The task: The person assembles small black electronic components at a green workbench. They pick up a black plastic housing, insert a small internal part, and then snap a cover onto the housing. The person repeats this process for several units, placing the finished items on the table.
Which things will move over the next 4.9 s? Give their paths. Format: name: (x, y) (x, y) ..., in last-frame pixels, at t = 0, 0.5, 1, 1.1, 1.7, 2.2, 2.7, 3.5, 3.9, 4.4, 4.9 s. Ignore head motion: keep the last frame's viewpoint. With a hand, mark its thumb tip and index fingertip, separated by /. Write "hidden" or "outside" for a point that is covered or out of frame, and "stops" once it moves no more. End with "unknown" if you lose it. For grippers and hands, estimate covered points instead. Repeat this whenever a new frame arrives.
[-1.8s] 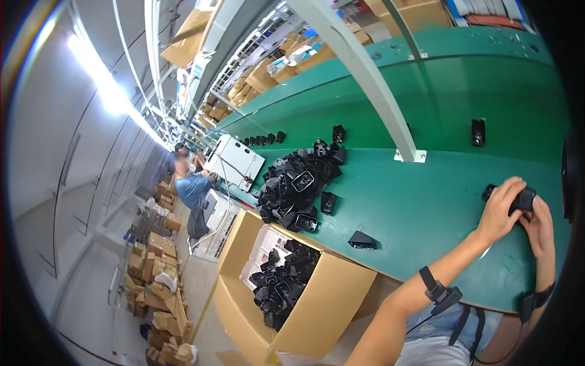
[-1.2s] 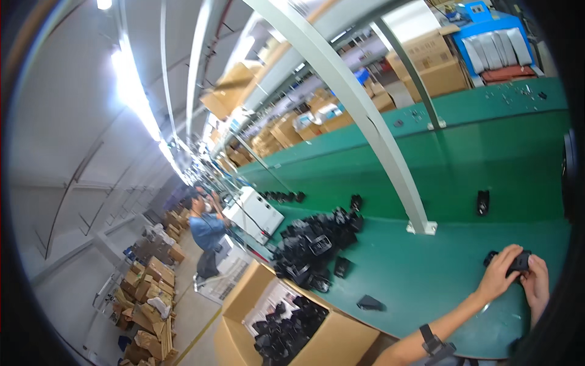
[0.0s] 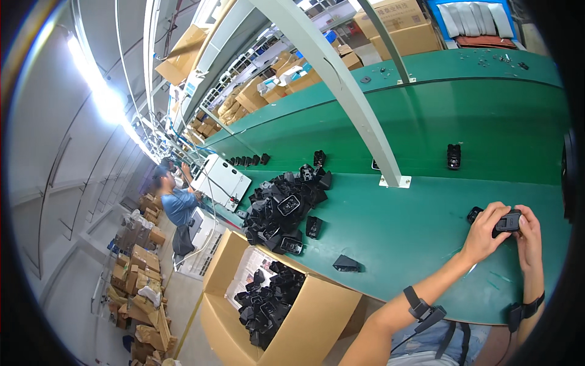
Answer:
black plastic housing: (507, 221) (508, 223) (508, 222) (507, 225) (508, 224) (504, 174) (495, 156) (487, 155) (487, 155) (485, 157) (505, 208)
black plastic housing: (474, 215) (474, 215) (474, 215) (474, 215) (474, 215) (474, 215) (474, 215) (484, 217) (483, 214) (471, 204) (462, 197)
small wired electronic part: hidden hidden hidden hidden hidden hidden hidden hidden (515, 188) (518, 193) (523, 200)
left hand: (503, 235)/(505, 208) (504, 236)/(505, 208) (505, 235)/(506, 208) (506, 236)/(506, 209) (506, 235)/(506, 210) (506, 226)/(493, 190) (489, 226)/(487, 198) (489, 226)/(483, 201) (482, 221)/(484, 200) (477, 203)/(473, 184) (503, 220)/(502, 197)
right hand: (521, 217)/(516, 208) (523, 217)/(516, 212) (521, 217)/(516, 204) (522, 219)/(518, 206) (522, 218)/(516, 206) (504, 188)/(504, 161) (496, 175)/(493, 150) unknown

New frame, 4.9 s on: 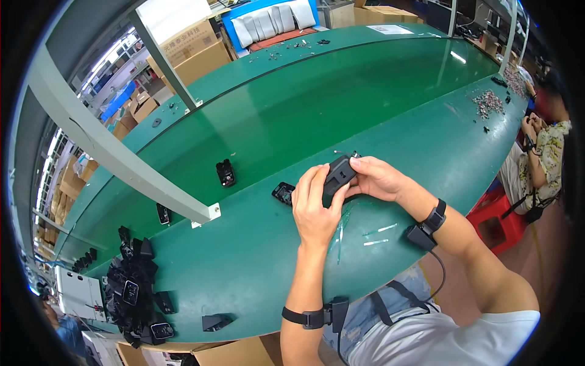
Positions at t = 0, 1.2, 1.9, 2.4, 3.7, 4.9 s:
black plastic housing: (338, 175) (311, 178) (326, 193) (335, 192) stops
small wired electronic part: hidden (342, 172) (350, 179) (346, 183) (316, 184) (353, 176)
left hand: (343, 186)/(327, 167) (321, 182)/(302, 174) (333, 199)/(318, 184) (341, 192)/(335, 178) (315, 190)/(310, 189) (340, 206)/(321, 182)
right hand: (352, 158)/(334, 171) (351, 171)/(335, 165) (354, 184)/(344, 171) (351, 185)/(338, 176) (491, 89)/(485, 54) (354, 180)/(349, 171)

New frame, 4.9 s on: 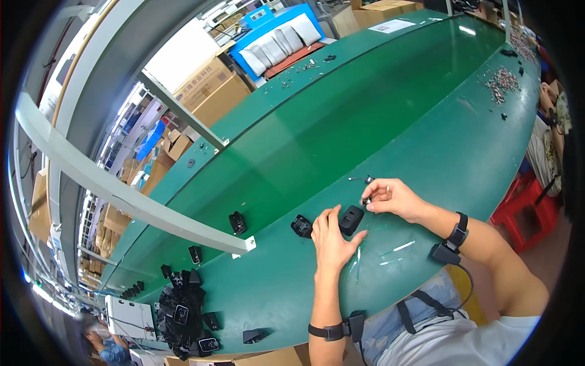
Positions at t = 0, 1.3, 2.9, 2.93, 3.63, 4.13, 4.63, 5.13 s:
black plastic housing: (351, 220) (360, 231) (359, 220) (359, 219) (356, 218) (325, 165) (320, 170) (320, 170)
black plastic housing: (302, 226) (302, 226) (302, 226) (302, 226) (302, 226) (307, 225) (333, 216) (348, 219)
small wired electronic part: (367, 201) (364, 216) hidden hidden hidden hidden hidden hidden
small wired electronic part: (369, 180) (369, 180) (369, 180) (369, 180) (369, 180) (369, 180) (373, 180) (362, 206)
left hand: (359, 229)/(339, 209) (345, 223)/(361, 203) (334, 216)/(362, 214) (336, 215)/(362, 215) (337, 212)/(348, 230) (320, 222)/(300, 213) (342, 222)/(325, 202) (360, 228)/(341, 204)
right hand: (368, 206)/(362, 197) (372, 218)/(371, 213) (378, 240)/(366, 225) (376, 239)/(366, 225) (367, 210)/(359, 222) (332, 177)/(329, 163) (367, 189)/(368, 181) (364, 204)/(359, 200)

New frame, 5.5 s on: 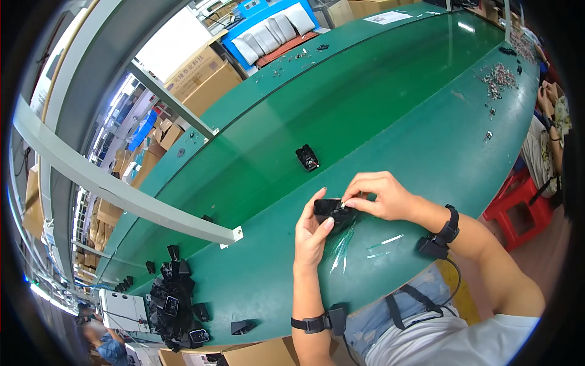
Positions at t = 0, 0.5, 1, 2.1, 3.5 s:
black plastic housing: (333, 212) (337, 213) (323, 208) (333, 203) (284, 176)
left hand: (335, 220)/(323, 191) (329, 218)/(326, 191) (319, 215)/(318, 195) (317, 204)/(330, 197) (322, 207)/(312, 202)
right hand: (350, 204)/(347, 199) (352, 216)/(351, 210) (341, 225)/(336, 218) (346, 212)/(338, 207) (343, 165)/(330, 149)

